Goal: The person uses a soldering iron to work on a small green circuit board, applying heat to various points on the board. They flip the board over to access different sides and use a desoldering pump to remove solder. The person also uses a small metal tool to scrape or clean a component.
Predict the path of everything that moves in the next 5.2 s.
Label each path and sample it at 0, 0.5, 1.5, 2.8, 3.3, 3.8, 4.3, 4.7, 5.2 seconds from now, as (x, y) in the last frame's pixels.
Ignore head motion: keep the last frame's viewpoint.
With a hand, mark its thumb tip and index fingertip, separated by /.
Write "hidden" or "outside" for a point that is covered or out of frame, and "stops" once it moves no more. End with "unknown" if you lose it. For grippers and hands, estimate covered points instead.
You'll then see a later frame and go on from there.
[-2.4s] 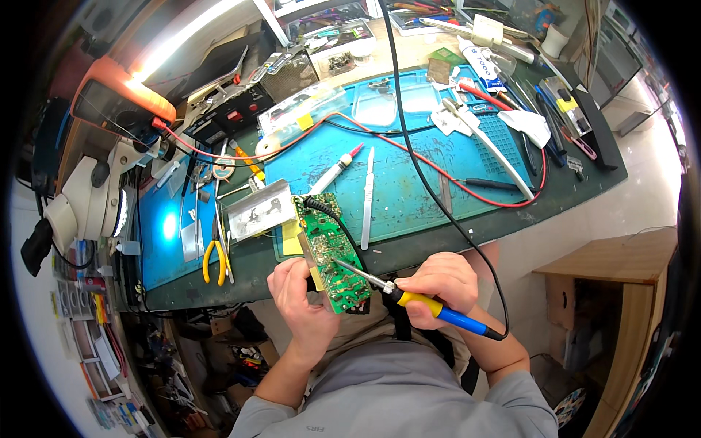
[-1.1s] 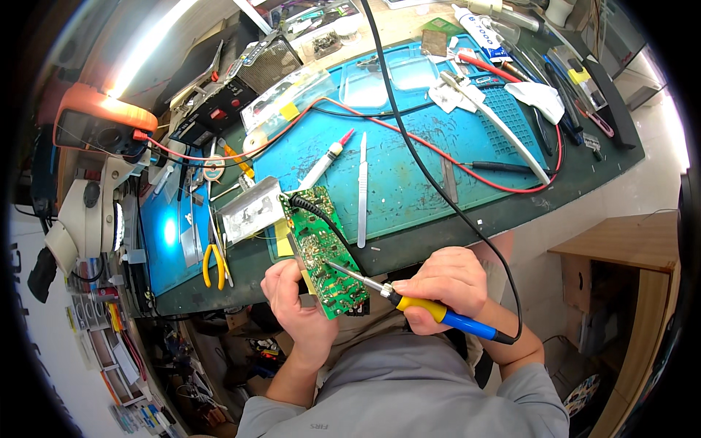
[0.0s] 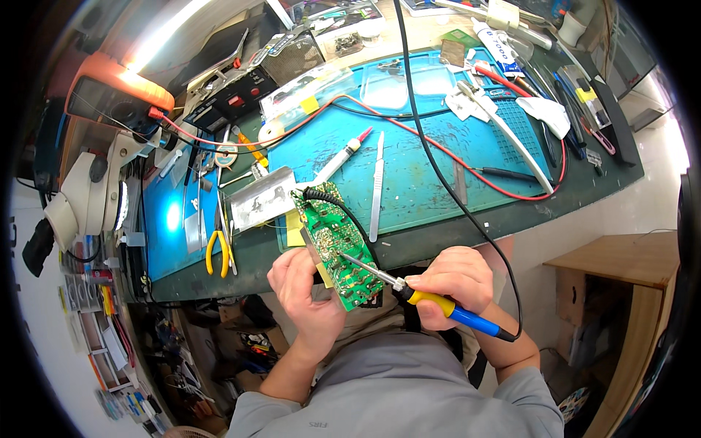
green power supply circuit board: (337, 246) (344, 245) (383, 233) (389, 237) (386, 235) (382, 238) (379, 242) stops
blue and yellow soldering iron: (428, 299) (430, 297) (491, 292) (443, 294) (440, 294) (438, 295) (434, 291) (428, 292) (425, 291)
left hand: (346, 271)/(327, 251) (347, 266)/(332, 253) (372, 262)/(361, 244) (376, 277)/(372, 257) (376, 278)/(372, 262) (374, 281)/(369, 264) (372, 283)/(369, 264) (364, 286)/(365, 268) (363, 285)/(362, 267)
right hand: (412, 297)/(410, 280) (418, 296)/(417, 280) (484, 323)/(497, 271) (401, 318)/(413, 303) (399, 314)/(411, 301) (396, 316)/(411, 302) (395, 314)/(412, 296) (390, 321)/(413, 297) (387, 318)/(411, 297)

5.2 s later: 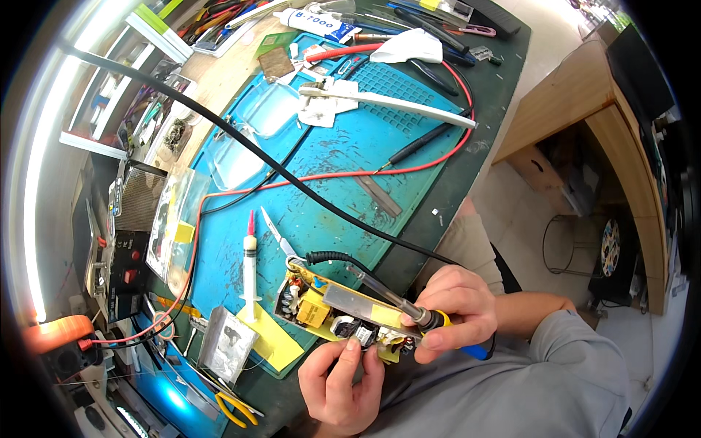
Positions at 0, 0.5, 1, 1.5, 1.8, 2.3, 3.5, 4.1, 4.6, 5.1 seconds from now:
green power supply circuit board: (343, 312) (341, 312) (344, 312) (343, 314) (341, 309) (340, 309) (323, 357) (323, 358) (320, 361) (321, 364)
blue and yellow soldering iron: (425, 319) (424, 320) (427, 316) (424, 330) (425, 319) (418, 330) (388, 357) (386, 363) (389, 358) (394, 362)
left hand: (367, 347)/(353, 341) (365, 347)/(353, 343) (369, 345)/(349, 344) (364, 352)/(342, 349) (363, 347)/(338, 346) (354, 344)/(336, 339) (313, 372)/(298, 350) (295, 374)/(296, 350) (311, 378)/(295, 358) (313, 376)/(296, 362)
right hand: (412, 363)/(418, 341) (411, 364)/(416, 342) (410, 361)/(415, 341) (408, 365)/(413, 357) (409, 358)/(412, 345) (396, 369)/(403, 352) (378, 386)/(364, 399) (379, 392)/(363, 409) (380, 386)/(368, 400) (377, 387)/(365, 407)

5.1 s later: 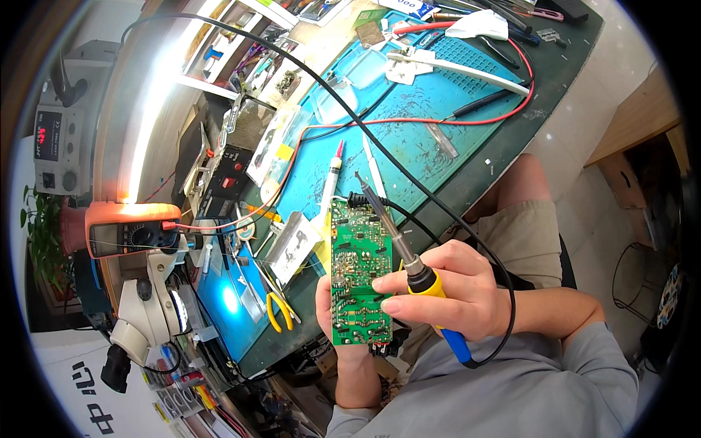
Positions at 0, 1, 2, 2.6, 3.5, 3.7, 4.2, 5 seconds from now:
green power supply circuit board: (363, 272) (389, 245) (384, 248) (413, 247) (406, 239) (404, 238) (406, 239) (396, 240)
blue and yellow soldering iron: (419, 278) (474, 253) (483, 249) (478, 238) (487, 221) (483, 225) stops
left hand: (354, 289)/(346, 275) (403, 285)/(384, 272) (395, 282)/(375, 268) (386, 253)/(388, 237) (382, 229)/(382, 220) (381, 226)/(380, 218) (383, 220)/(379, 215) (373, 215)/(369, 215)
right hand: (400, 305)/(377, 301) (448, 303)/(460, 249) (459, 270)/(474, 233) (453, 245)/(460, 210) (459, 226)/(471, 182) (456, 230)/(469, 188) (455, 228)/(467, 194) (448, 233)/(460, 196)

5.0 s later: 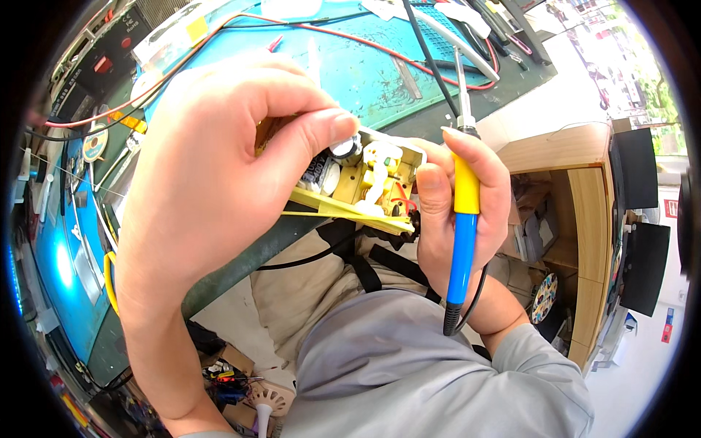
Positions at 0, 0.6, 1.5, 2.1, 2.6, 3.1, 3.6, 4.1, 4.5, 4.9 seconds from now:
green power supply circuit board: (340, 170) (337, 170) (340, 179) (334, 176) (337, 179) (333, 182) (292, 194) (281, 203) (269, 207) (257, 203)
blue and yellow soldering iron: (467, 175) (464, 176) (462, 183) (465, 184) (463, 185) (463, 188) (444, 233) (389, 298) (358, 336) (323, 350)
left hand: (322, 122)/(307, 124) (323, 123)/(312, 125) (321, 139)/(317, 136) (328, 179)/(326, 147) (312, 179)/(324, 142) (307, 186)/(322, 145) (302, 235)/(294, 203) (278, 253)/(261, 229) (278, 261)/(243, 239) (266, 246)/(235, 231)
right hand: (414, 174)/(443, 132) (409, 179)/(436, 138) (411, 185)/(436, 146) (413, 186)/(441, 144) (411, 187)/(438, 150) (409, 192)/(438, 153) (364, 253)/(401, 241) (342, 297)/(331, 332) (329, 323)/(319, 363) (309, 322)/(303, 373)

